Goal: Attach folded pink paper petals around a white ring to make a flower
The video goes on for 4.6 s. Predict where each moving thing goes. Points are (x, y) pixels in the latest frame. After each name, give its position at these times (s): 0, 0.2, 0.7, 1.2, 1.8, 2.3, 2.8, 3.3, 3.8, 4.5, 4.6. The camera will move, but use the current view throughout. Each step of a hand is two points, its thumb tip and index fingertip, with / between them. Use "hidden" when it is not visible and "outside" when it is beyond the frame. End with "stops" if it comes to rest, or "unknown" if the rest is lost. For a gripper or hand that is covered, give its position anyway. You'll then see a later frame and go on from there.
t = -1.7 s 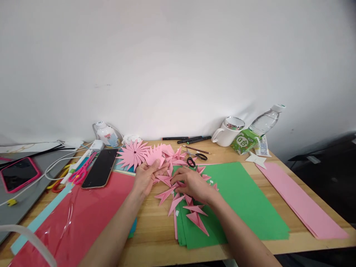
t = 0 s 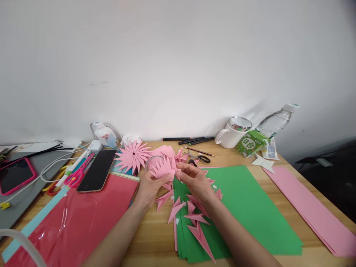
left hand: (173, 175)/(170, 171) (173, 174)/(170, 171) (174, 176)/(171, 171) (176, 177)/(172, 175) (175, 177)/(172, 175) (175, 176)/(173, 175) (175, 176)/(172, 176) (176, 178)/(173, 174) (177, 180)/(173, 176) (177, 181)/(174, 179) (178, 181)/(174, 179)
right hand: (178, 174)/(178, 167) (176, 177)/(177, 167) (178, 170)/(177, 168) (176, 173)/(175, 169) (175, 174)/(175, 169) (175, 175)/(174, 170) (175, 175)/(176, 170) (175, 176)/(175, 173) (174, 176)/(176, 175) (174, 179)/(176, 179) (174, 180)/(176, 179)

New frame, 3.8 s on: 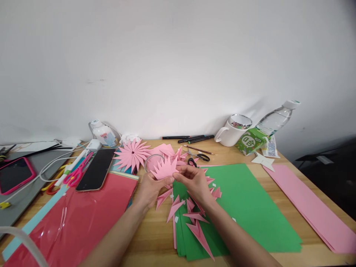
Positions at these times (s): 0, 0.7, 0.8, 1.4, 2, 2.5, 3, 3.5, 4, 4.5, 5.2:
partly assembled pink paper flower: (165, 170) (164, 170) (164, 170) (167, 189) (166, 170) (165, 169) (169, 172) (169, 173) (169, 172) (170, 169) (138, 158)
folded pink paper petal: (174, 165) (173, 167) (173, 166) (178, 191) (175, 165) (174, 165) hidden hidden hidden hidden hidden
left hand: (176, 179)/(172, 174) (176, 180)/(173, 178) (176, 180)/(173, 178) (166, 184)/(170, 176) (177, 178)/(175, 182) (177, 178)/(174, 182) (180, 181)/(178, 178) (179, 182)/(178, 182) (180, 183)/(178, 181) (178, 181)/(180, 176) (149, 160)/(150, 159)
right hand: (173, 175)/(175, 173) (173, 178)/(175, 178) (172, 178)/(175, 178) (180, 182)/(172, 180) (173, 173)/(176, 177) (174, 175)/(174, 178) (175, 175)/(182, 178) (174, 178)/(181, 179) (173, 178)/(180, 182) (174, 175)/(182, 177) (167, 170)/(159, 171)

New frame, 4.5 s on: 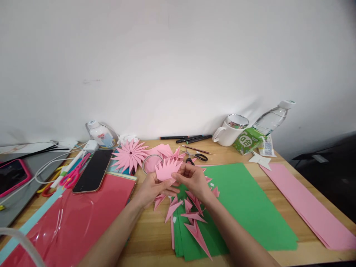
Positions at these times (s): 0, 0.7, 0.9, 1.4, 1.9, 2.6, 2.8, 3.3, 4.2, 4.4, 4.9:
partly assembled pink paper flower: (167, 170) (136, 159) (139, 160) (124, 161) (123, 161) (125, 161) (125, 161) (136, 162) (127, 164) stops
white tape roll: (152, 164) (152, 164) (152, 166) (146, 173) (147, 173) (147, 175) (148, 176) (150, 171) (147, 175) stops
black-handled scissors: (194, 158) (194, 158) (194, 158) (194, 158) (191, 159) (198, 154) (201, 152) (171, 164) (166, 186) (173, 186) (166, 188)
left hand: (176, 182)/(177, 177) (147, 161)/(148, 160) (145, 163)/(144, 162) (134, 161)/(138, 160) (136, 160)/(138, 158) (137, 161)/(141, 159) (137, 161)/(141, 159) (148, 163)/(152, 166) (137, 164)/(141, 161) stops
right hand: (172, 176)/(180, 178) (165, 171)/(157, 172) (155, 174)/(156, 174) (165, 160)/(158, 157) (189, 163)/(191, 157) (198, 153)/(197, 148) (202, 152)/(196, 145) (166, 167)/(171, 158) (163, 182)/(159, 176) (165, 188)/(169, 170) (162, 194)/(171, 190)

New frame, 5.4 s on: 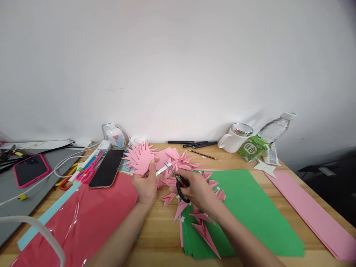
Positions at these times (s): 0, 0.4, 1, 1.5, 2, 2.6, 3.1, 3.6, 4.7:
partly assembled pink paper flower: (142, 161) (143, 161) (151, 163) (142, 162) (144, 163) (144, 164) (145, 164) (145, 163) (167, 164)
white tape roll: (162, 171) (163, 171) (165, 171) (161, 168) (163, 171) (163, 171) (162, 171) (162, 171) (173, 186)
black-handled scissors: (179, 182) (182, 181) (187, 174) (181, 177) (175, 181) (173, 183) (173, 180) (176, 180) (214, 166)
left hand: (153, 162)/(155, 160) (153, 161)/(156, 159) (157, 165)/(158, 164) (151, 161)/(152, 159) (154, 164)/(155, 160) (154, 162)/(155, 159) (153, 163)/(154, 160) (154, 163)/(154, 160) (173, 170)/(170, 171)
right hand: (174, 187)/(183, 187) (178, 185)/(185, 188) (191, 176)/(187, 176) (177, 184)/(177, 175) (172, 192)/(172, 178) (171, 192)/(169, 177) (171, 189)/(172, 180) (173, 187)/(173, 181) (219, 170)/(207, 162)

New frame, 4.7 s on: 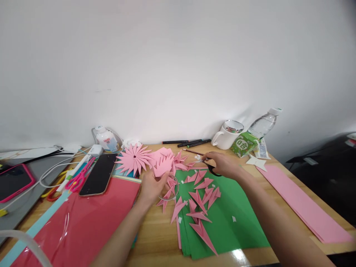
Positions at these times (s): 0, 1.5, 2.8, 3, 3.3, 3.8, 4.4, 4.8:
black-handled scissors: (208, 165) hidden hidden hidden hidden hidden (194, 181) hidden
left hand: (168, 172)/(165, 172) (167, 170)/(165, 173) (173, 173)/(170, 172) (173, 174)/(171, 177) (173, 175)/(170, 178) (171, 173)/(169, 177) (168, 171)/(168, 175) (170, 173)/(170, 178)
right hand: (214, 168)/(202, 161) (182, 176)/(184, 180) (173, 164)/(171, 151) (173, 165)/(169, 154) (172, 165)/(168, 157) (175, 161)/(176, 169) (171, 163)/(172, 166) (175, 162)/(177, 169)

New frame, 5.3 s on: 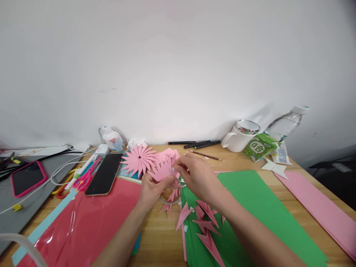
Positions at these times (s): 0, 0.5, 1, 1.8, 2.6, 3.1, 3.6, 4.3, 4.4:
right hand: (179, 166)/(177, 173) (177, 167)/(175, 172) (179, 170)/(177, 174) (186, 174)/(184, 179) (182, 172)/(183, 174) (180, 171)/(179, 173) stops

